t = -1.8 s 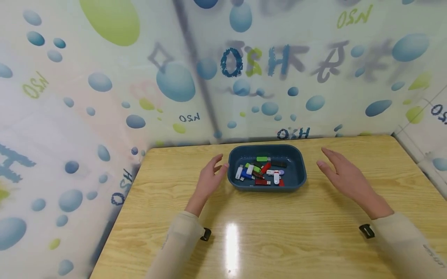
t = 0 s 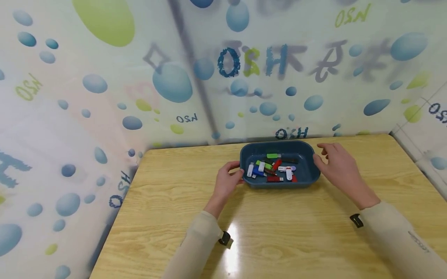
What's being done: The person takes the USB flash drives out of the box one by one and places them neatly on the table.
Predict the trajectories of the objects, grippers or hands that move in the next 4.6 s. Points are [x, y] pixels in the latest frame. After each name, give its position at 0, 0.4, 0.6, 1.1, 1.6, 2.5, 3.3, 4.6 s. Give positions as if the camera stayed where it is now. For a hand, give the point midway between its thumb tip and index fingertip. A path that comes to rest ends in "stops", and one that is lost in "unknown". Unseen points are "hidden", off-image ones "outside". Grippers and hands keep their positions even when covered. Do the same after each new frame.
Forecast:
white USB drive with red trim: [289, 174] [289, 174] [289, 174] [289, 169] [289, 166] [302, 177] [300, 204] [304, 209]
right hand: [311, 154] [285, 166] [284, 171] [283, 172] [284, 163] [295, 175] [293, 202] [300, 199]

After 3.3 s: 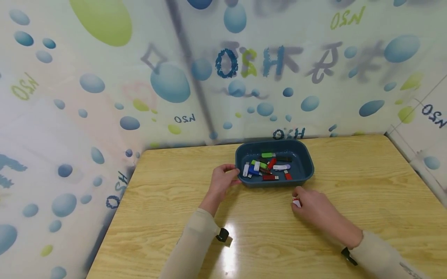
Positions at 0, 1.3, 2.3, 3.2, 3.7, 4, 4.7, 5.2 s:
right hand: [290, 201] [297, 199] [287, 164] [283, 173] [283, 174] [284, 173] [285, 174] [284, 170]

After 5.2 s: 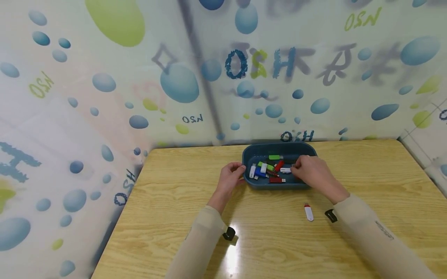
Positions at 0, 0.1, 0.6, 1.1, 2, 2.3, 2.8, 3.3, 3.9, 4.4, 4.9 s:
red USB drive: hidden hidden hidden [313, 175] [330, 190] [327, 202] [320, 213] stops
right hand: [292, 173] [292, 173] [298, 167] [308, 170] [324, 184] [321, 196] [314, 205] [313, 209] [313, 211] [315, 206] [319, 198]

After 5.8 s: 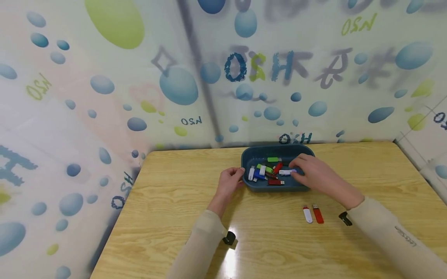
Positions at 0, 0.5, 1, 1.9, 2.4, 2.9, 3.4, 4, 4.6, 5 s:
white and lilac USB drive: [287, 172] [287, 172] [284, 172] [284, 173] [286, 170] [292, 168] [303, 172] [315, 181] [327, 193] [330, 200]
right hand: [287, 173] [279, 173] [281, 174] [282, 175] [283, 172] [288, 171] [300, 176] [312, 186] [323, 196] [327, 202]

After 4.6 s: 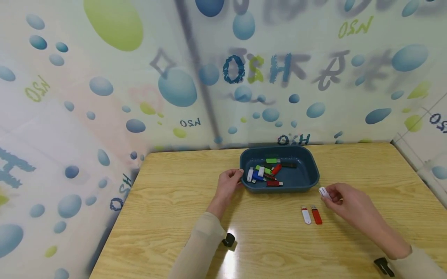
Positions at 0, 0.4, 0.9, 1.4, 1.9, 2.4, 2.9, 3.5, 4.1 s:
white and lilac USB drive: [325, 194] [328, 201] [327, 207] [327, 209] [328, 214] stops
right hand: [322, 197] [325, 203] [324, 210] [323, 212] [325, 208] [324, 182] [291, 167] [282, 164] [281, 165]

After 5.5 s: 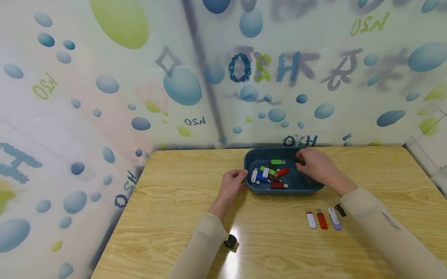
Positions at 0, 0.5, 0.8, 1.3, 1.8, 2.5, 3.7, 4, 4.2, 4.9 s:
black USB drive: [300, 161] [311, 163] [320, 166] [333, 173] [347, 187] [348, 206] [348, 215] stops
right hand: [294, 162] [304, 166] [313, 170] [329, 177] [344, 190] [344, 206] [345, 214] [344, 213] [344, 213] [345, 195]

